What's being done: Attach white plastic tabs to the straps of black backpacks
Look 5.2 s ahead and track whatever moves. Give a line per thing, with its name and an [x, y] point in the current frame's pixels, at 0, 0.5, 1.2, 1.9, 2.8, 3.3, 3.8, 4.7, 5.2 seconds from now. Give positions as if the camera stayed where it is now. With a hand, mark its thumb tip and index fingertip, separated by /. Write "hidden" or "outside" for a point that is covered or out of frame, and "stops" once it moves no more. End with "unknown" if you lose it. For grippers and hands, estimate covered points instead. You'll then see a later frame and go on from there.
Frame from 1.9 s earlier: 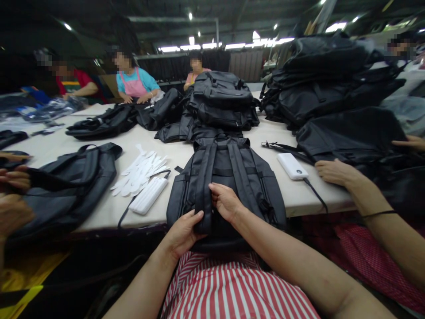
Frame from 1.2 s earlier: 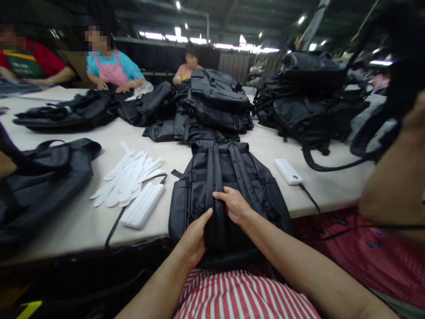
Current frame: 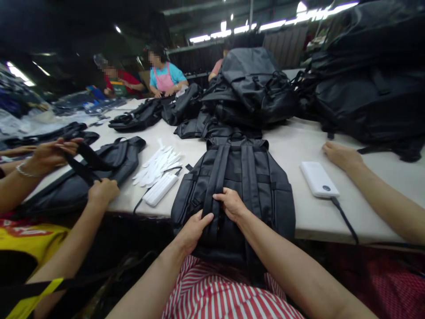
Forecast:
white serrated plastic tab: hidden hidden hidden hidden [230, 193] [245, 185] [232, 201] [238, 202] [237, 211]
black backpack shoulder strap: [214, 197] [212, 200] [214, 192] [185, 170] [213, 193] stops
left hand: [214, 213]/[217, 209] [207, 209]/[213, 212] [210, 214]/[211, 216] [79, 187]/[68, 190] [208, 210]/[210, 207] stops
right hand: [212, 197]/[213, 192] [209, 197]/[209, 193] [216, 178]/[222, 172] [158, 169]/[160, 171] [248, 181]/[247, 175] [251, 188]/[244, 181] [241, 202]/[236, 194] [235, 204]/[233, 206] [230, 213]/[228, 206]

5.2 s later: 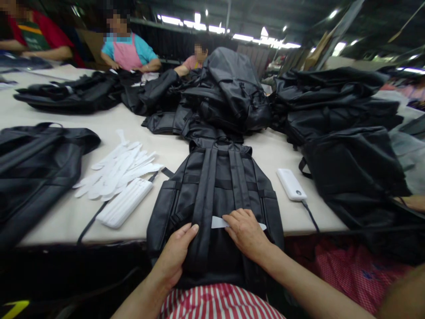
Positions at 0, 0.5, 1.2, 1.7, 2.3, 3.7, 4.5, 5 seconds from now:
white serrated plastic tab: [234, 223] [223, 225] [190, 221] [211, 223] [190, 220] [190, 225] [196, 220] [197, 223]
left hand: [201, 227]/[202, 223] [189, 223]/[196, 224] [199, 225]/[199, 221] [198, 225]/[199, 221] [201, 225]/[200, 219] [188, 222]/[189, 226] [195, 223]/[199, 225] [195, 225]/[193, 223]
right hand: [227, 227]/[223, 219] [222, 225]/[217, 227] [204, 224]/[203, 226] [221, 224]/[210, 217] [213, 223]/[211, 226] [196, 224]/[193, 225] [197, 223]/[196, 213] [200, 222]/[197, 209]

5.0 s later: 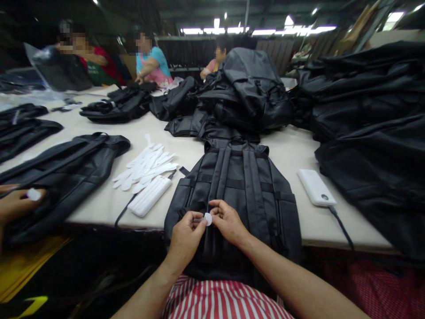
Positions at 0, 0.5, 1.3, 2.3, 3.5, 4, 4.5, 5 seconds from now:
left hand: [206, 220]/[204, 218] [207, 221]/[207, 221] [207, 221]/[207, 224] [201, 217]/[201, 221] [198, 210]/[198, 215] [198, 210]/[198, 215] [199, 213]/[198, 217] [209, 216]/[207, 212]
right hand: [211, 218]/[209, 206] [207, 216]/[209, 204] [211, 219]/[210, 206] [212, 218]/[211, 205] [214, 219]/[211, 205] [218, 211]/[222, 200] [222, 210]/[222, 199] [218, 212]/[219, 203]

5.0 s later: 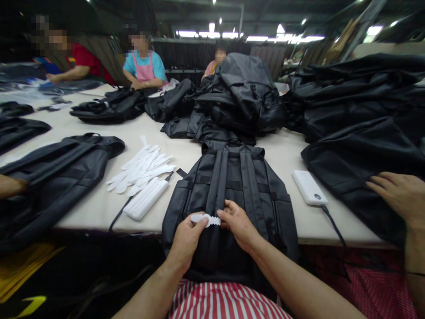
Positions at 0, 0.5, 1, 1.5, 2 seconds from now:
white serrated plastic tab: [207, 220] [207, 220] [216, 223] stops
white serrated plastic tab: hidden hidden hidden [151, 172] [162, 171]
left hand: [208, 218]/[205, 214] [207, 217]/[206, 212] [220, 249]/[222, 230] [221, 239]/[226, 230] [223, 254]/[224, 232]
right hand: [217, 213]/[217, 204] [218, 215]/[223, 200] [177, 167]/[178, 165] [158, 173]/[164, 174] [171, 165]/[174, 167]

